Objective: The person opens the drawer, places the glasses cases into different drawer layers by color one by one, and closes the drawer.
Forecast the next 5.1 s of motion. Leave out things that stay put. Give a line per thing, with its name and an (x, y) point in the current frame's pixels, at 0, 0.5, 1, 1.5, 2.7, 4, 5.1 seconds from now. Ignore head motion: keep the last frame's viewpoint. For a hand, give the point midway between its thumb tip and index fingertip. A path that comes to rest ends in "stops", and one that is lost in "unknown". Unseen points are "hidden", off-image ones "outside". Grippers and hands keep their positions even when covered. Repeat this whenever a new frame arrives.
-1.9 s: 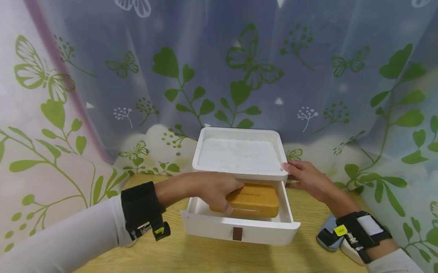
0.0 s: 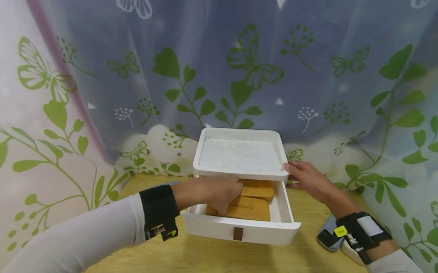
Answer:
left hand: (232, 202) (232, 203) (233, 203) (241, 199) (225, 240) (244, 238) (245, 228)

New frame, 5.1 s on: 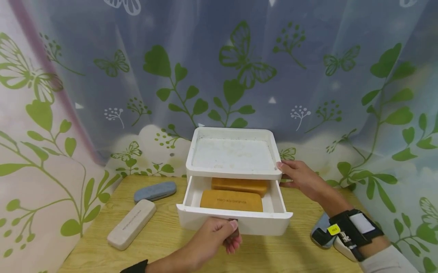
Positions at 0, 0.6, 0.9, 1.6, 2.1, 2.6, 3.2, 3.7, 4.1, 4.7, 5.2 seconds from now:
mustard yellow glasses case: (231, 202) (232, 187) (232, 182) hidden hidden hidden hidden hidden hidden hidden hidden
white drawer with brown tab: (233, 219) (234, 201) (234, 195) (234, 187) stops
white drawer with brown tab: hidden hidden (234, 209) (234, 209) (234, 209) (234, 209) (234, 209) (234, 209) (229, 208) (226, 211) (223, 221)
left hand: (239, 229) (239, 209) (239, 201) (237, 193) (237, 190) (237, 193) (226, 203) (229, 205) (231, 206) (230, 210) (230, 218)

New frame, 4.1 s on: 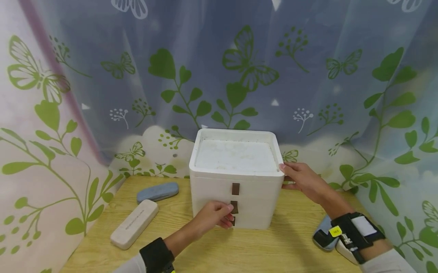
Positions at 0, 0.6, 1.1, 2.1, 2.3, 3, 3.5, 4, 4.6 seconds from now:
white drawer with brown tab: (235, 206) (233, 208) (232, 215) (234, 227) (234, 230) (234, 234) (234, 239) (235, 241) (234, 245)
left hand: (233, 207) (233, 210) (233, 219) (232, 235) (232, 238) (232, 244) (231, 249) (232, 253) (231, 257)

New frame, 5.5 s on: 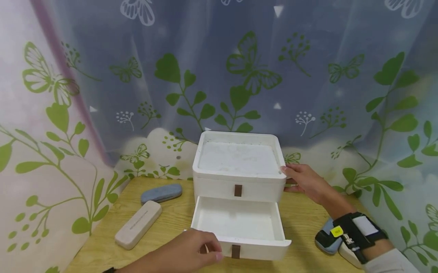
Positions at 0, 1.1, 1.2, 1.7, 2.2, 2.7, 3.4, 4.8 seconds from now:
blue glasses case: (162, 194) (162, 194) (162, 194) (162, 194) (164, 192) (164, 192) (167, 191) (172, 200)
left hand: (222, 250) (180, 182) (179, 180) (175, 185) (172, 189) (172, 190) (175, 189) (180, 198)

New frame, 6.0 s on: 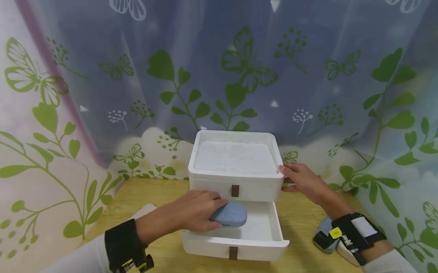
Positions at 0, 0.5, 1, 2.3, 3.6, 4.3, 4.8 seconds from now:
blue glasses case: (219, 214) (231, 215) (232, 217) (231, 214) stops
left hand: (224, 209) (231, 214) (232, 218) (234, 212) (196, 155) stops
right hand: (274, 164) (274, 165) (274, 164) (274, 164) (274, 165) (275, 164) (286, 175)

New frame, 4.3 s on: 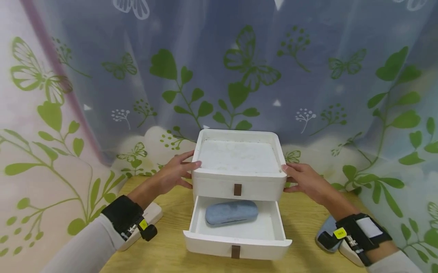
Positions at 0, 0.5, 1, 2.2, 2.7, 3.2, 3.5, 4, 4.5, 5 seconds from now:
blue glasses case: (330, 231) (330, 231) (330, 231) hidden (319, 225) (322, 221) (323, 214) (312, 216) (282, 212) (251, 217)
right hand: (277, 164) (289, 174) unknown

